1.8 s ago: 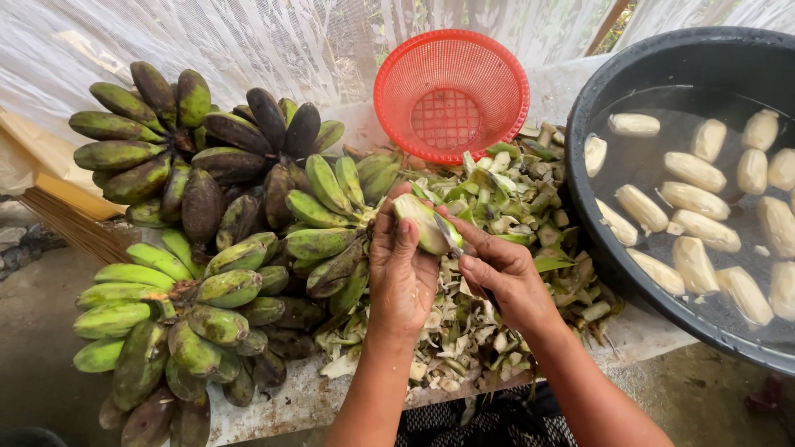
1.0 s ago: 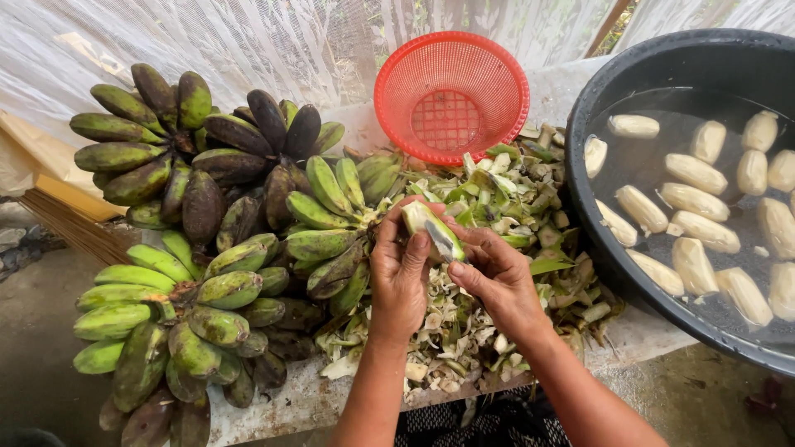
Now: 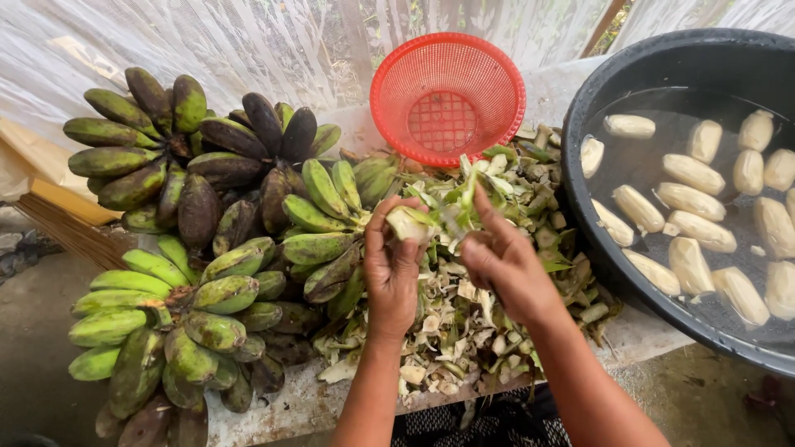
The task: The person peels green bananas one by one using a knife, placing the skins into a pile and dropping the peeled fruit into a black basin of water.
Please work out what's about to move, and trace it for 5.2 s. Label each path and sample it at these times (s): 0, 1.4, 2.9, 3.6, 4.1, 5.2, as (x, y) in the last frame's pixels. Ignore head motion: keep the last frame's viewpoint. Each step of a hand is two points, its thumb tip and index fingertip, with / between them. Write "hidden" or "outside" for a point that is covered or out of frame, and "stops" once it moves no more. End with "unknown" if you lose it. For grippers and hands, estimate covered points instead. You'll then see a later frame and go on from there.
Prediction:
partly peeled green banana: (409, 226) (409, 234) (422, 234) (438, 266) (435, 246) (413, 226)
steel knife: (477, 248) (487, 225) (464, 281) (520, 248) (464, 276) (479, 247)
left hand: (408, 242)/(397, 200) (382, 242)/(393, 201) (399, 231)/(417, 204) (413, 257)/(440, 222) (420, 260)/(422, 218) (396, 227)/(402, 193)
right hand: (463, 249)/(477, 189) (486, 233)/(492, 193) (450, 303)/(443, 231) (525, 214)/(513, 220) (461, 290)/(449, 233) (469, 258)/(494, 199)

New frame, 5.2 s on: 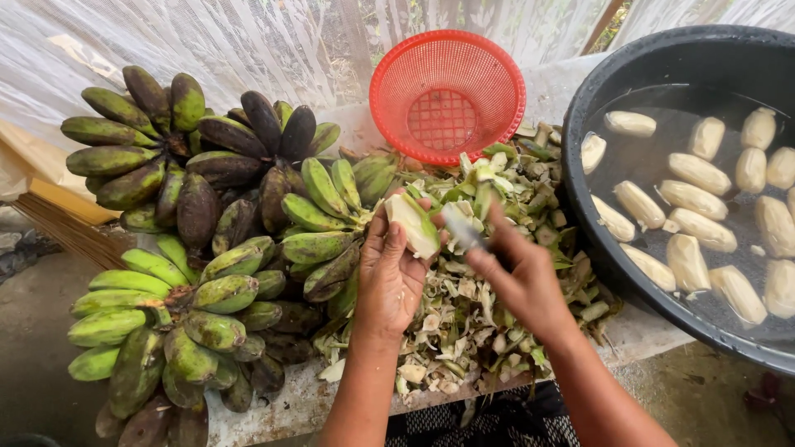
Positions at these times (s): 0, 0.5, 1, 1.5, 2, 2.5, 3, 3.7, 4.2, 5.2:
partly peeled green banana: (412, 225) (423, 230) (428, 238) (407, 240) (419, 238) (425, 243) (426, 242) (377, 227) (418, 231) (431, 250)
steel knife: (478, 246) (457, 269) (485, 278) (479, 240) (447, 268) (456, 274) (461, 268) (517, 245) (461, 270) (501, 225)
left hand: (395, 226)/(401, 191) (403, 229)/(407, 194) (410, 241)/(409, 203) (386, 240)/(393, 207) (409, 244)/(410, 209) (421, 253)/(411, 212) (433, 259)/(421, 226) (364, 236)/(360, 209) (401, 237)/(404, 214) (427, 261)/(425, 207)
right hand: (469, 257)/(493, 197) (448, 288)/(448, 230) (493, 250)/(461, 232) (478, 254)/(492, 201) (446, 282)/(440, 241) (450, 294)/(445, 229) (451, 276)/(442, 232) (502, 239)/(491, 203) (448, 295)/(443, 227) (488, 234)/(501, 194)

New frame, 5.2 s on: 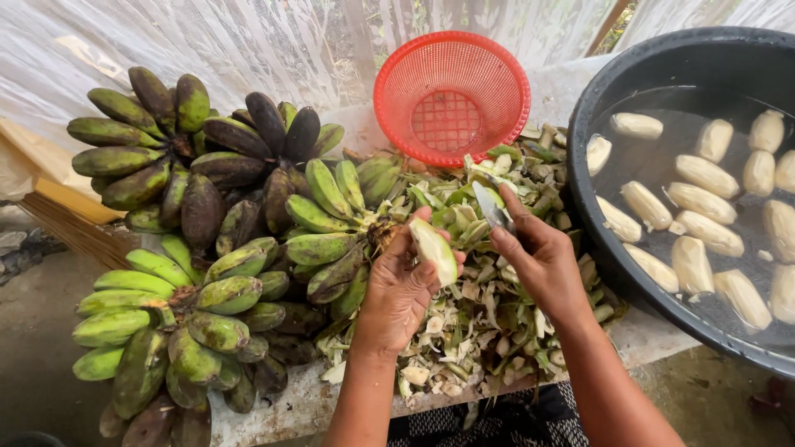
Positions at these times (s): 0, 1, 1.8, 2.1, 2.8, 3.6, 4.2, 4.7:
partly peeled green banana: (434, 251) (447, 254) (448, 250) (448, 249) (407, 211) (427, 217) (425, 223) (449, 245)
steel knife: (504, 226) (495, 261) (473, 269) (470, 270) (502, 226) (461, 249) (461, 266) (506, 244)
left hand: (429, 261)/(428, 208) (449, 270)/(438, 222) (450, 272)/(439, 231) (454, 269)/(441, 228) (399, 226)/(392, 179) (406, 218)/(417, 187) (408, 223)/(411, 190) (428, 247)/(431, 210)
right hand: (491, 235)/(504, 195) (497, 233)/(469, 215) (475, 286)/(453, 228) (472, 283)/(451, 230) (500, 226)/(513, 176) (454, 268)/(446, 224) (448, 290)/(447, 205) (494, 215)/(483, 191)

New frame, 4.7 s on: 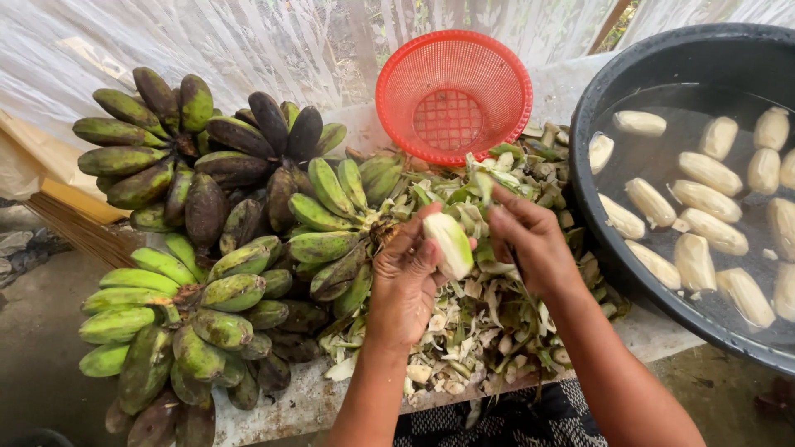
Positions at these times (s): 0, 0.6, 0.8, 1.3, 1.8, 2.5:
partly peeled green banana: (448, 245) (430, 224) (435, 228) (442, 234) (443, 245) (447, 250)
steel knife: (507, 243) (470, 266) (473, 269) (484, 267) (479, 260) (477, 252)
left hand: (428, 246)/(430, 209) (407, 220)/(419, 186) (411, 222)/(426, 190) (416, 233)/(434, 201) (421, 242)/(431, 217) (428, 251)/(431, 220)
right hand: (494, 215)/(484, 191) (463, 289)/(463, 211) (467, 293)/(451, 226) (477, 288)/(464, 218) (477, 283)/(462, 237) (473, 264)/(459, 226)

